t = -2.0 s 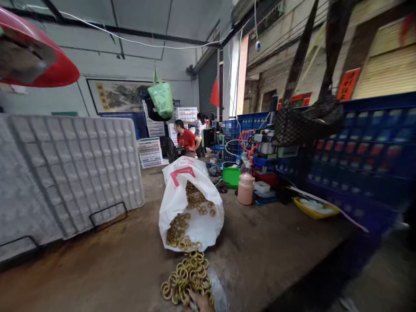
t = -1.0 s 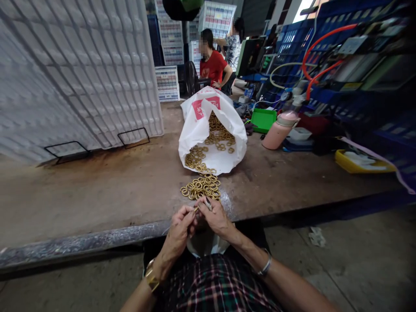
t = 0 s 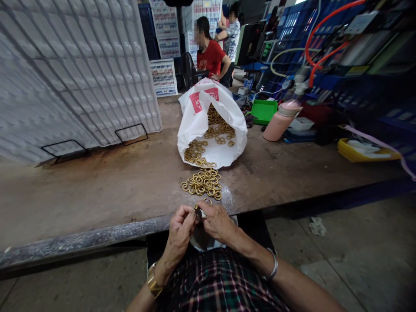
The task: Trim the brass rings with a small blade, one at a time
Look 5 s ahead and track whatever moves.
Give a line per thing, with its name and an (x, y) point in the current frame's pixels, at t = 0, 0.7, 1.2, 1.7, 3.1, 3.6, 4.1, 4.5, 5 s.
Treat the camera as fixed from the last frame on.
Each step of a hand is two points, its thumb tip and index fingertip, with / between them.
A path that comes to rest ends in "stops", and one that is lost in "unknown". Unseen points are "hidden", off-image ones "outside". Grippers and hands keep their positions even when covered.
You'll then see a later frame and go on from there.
small trimming blade: (201, 214) (200, 216) (212, 203) (203, 217) (210, 205) (207, 208) (207, 207) (209, 207) (202, 216)
brass ring: (207, 201) (207, 201) (207, 201) (207, 201) (203, 203) (195, 212) stops
left hand: (194, 211)/(193, 218) (195, 214)/(194, 223) (195, 213)/(195, 221) (196, 214)/(195, 223) (191, 211)/(190, 209) (195, 211)/(196, 216) (196, 212)/(197, 221) stops
right hand: (206, 219)/(196, 213) (206, 217)/(198, 212) (215, 209)/(207, 204) (208, 220)/(200, 215) (205, 206)/(204, 208) (198, 206)/(201, 214) (198, 206)/(200, 213) (202, 205)/(200, 210) (206, 219)/(198, 215)

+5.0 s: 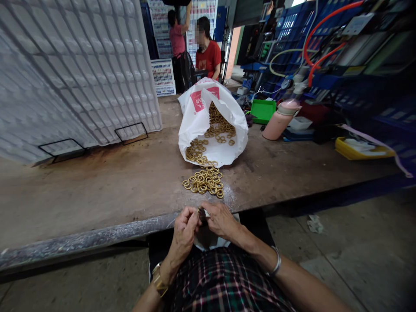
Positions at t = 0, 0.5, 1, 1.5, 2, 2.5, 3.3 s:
small trimming blade: (205, 214) (225, 194) (224, 193) (213, 200) (211, 201) (208, 204) (202, 214)
brass ring: hidden hidden (220, 194) (203, 210) (199, 210) stops
left hand: (199, 211)/(199, 219) (196, 210)/(197, 218) (195, 209)/(195, 212) (202, 214)/(205, 209) (200, 209)/(200, 214) (199, 210)/(200, 219) (197, 209)/(197, 216)
right hand: (209, 217)/(201, 213) (225, 197)/(220, 190) (225, 196)/(221, 191) (205, 203)/(201, 202) (200, 203)/(201, 208) (199, 203)/(201, 210) (206, 217)/(198, 214)

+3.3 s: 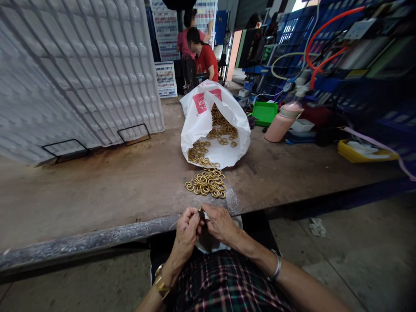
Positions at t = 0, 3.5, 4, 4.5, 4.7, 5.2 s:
small trimming blade: (205, 216) hidden hidden (204, 195) (205, 195) (207, 200)

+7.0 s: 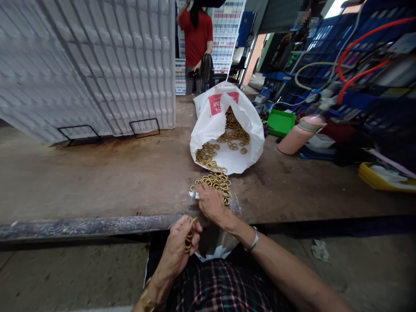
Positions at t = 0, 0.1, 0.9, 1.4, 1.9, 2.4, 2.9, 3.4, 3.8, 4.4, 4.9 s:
small trimming blade: (194, 195) (190, 193) (185, 193) (189, 192) (207, 199) (207, 204) (209, 206) (204, 217) (218, 208) (222, 199) (221, 205)
brass ring: (193, 188) (193, 187) hidden hidden (196, 205) (196, 210) (199, 213) (201, 213) (210, 225) hidden hidden
stack of brass rings: (188, 243) (184, 240) (181, 234) hidden hidden hidden hidden hidden (202, 254) (198, 241) hidden
left hand: (192, 218)/(196, 230) (189, 217)/(192, 226) (186, 215)/(183, 219) (187, 207)/(182, 202) (195, 204)/(195, 209) (196, 210)/(196, 214) (200, 214)/(200, 219) (202, 215)/(201, 223) (210, 227)/(210, 235) (206, 222)/(205, 223) (208, 208)/(206, 205)
right hand: (202, 195)/(197, 192) (197, 192)/(194, 189) (192, 190)/(190, 189) (196, 195)/(191, 189) (200, 205)/(200, 204) (200, 205)/(202, 213) (202, 206)/(203, 213) (209, 221)/(203, 216) (225, 212)/(216, 204) (223, 201)/(218, 193) (216, 206)/(212, 203)

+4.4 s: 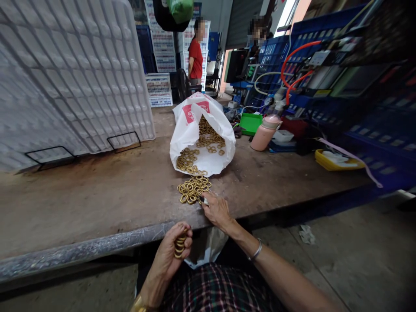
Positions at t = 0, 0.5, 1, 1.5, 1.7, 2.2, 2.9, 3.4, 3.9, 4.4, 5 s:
small trimming blade: (204, 201) (201, 207) (199, 207) (198, 209) (199, 208) (199, 209) (193, 221) (214, 204) (213, 200) (196, 219) (197, 216)
brass ring: hidden (191, 206) (191, 208) (190, 211) (190, 212) (189, 215) (188, 215) (190, 221) hidden hidden hidden
left hand: (186, 226)/(187, 227) (187, 211)/(187, 210) unknown
right hand: (205, 203)/(200, 196) (197, 209)/(193, 207) (192, 206)/(193, 213) (193, 209)/(190, 214) (191, 209)/(190, 215) (191, 208)/(189, 214) (197, 224)/(191, 219) (217, 208)/(212, 203) (213, 201)/(212, 200) (193, 220)/(191, 218) (189, 214)/(189, 221)

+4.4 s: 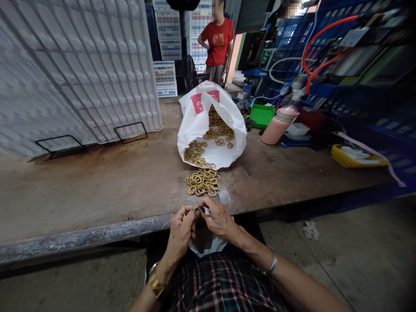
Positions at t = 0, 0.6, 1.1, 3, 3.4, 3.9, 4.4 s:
small trimming blade: (205, 211) (207, 208) (202, 214) (197, 190) (210, 200) (206, 206) (205, 204)
brass ring: hidden hidden hidden hidden (199, 203) (196, 209) (195, 210)
right hand: (202, 211)/(200, 210) (199, 205)/(198, 212) (205, 216)/(198, 214) (199, 193)/(194, 189) (201, 198)/(201, 201) (197, 204)/(199, 209) (198, 204)/(198, 211)

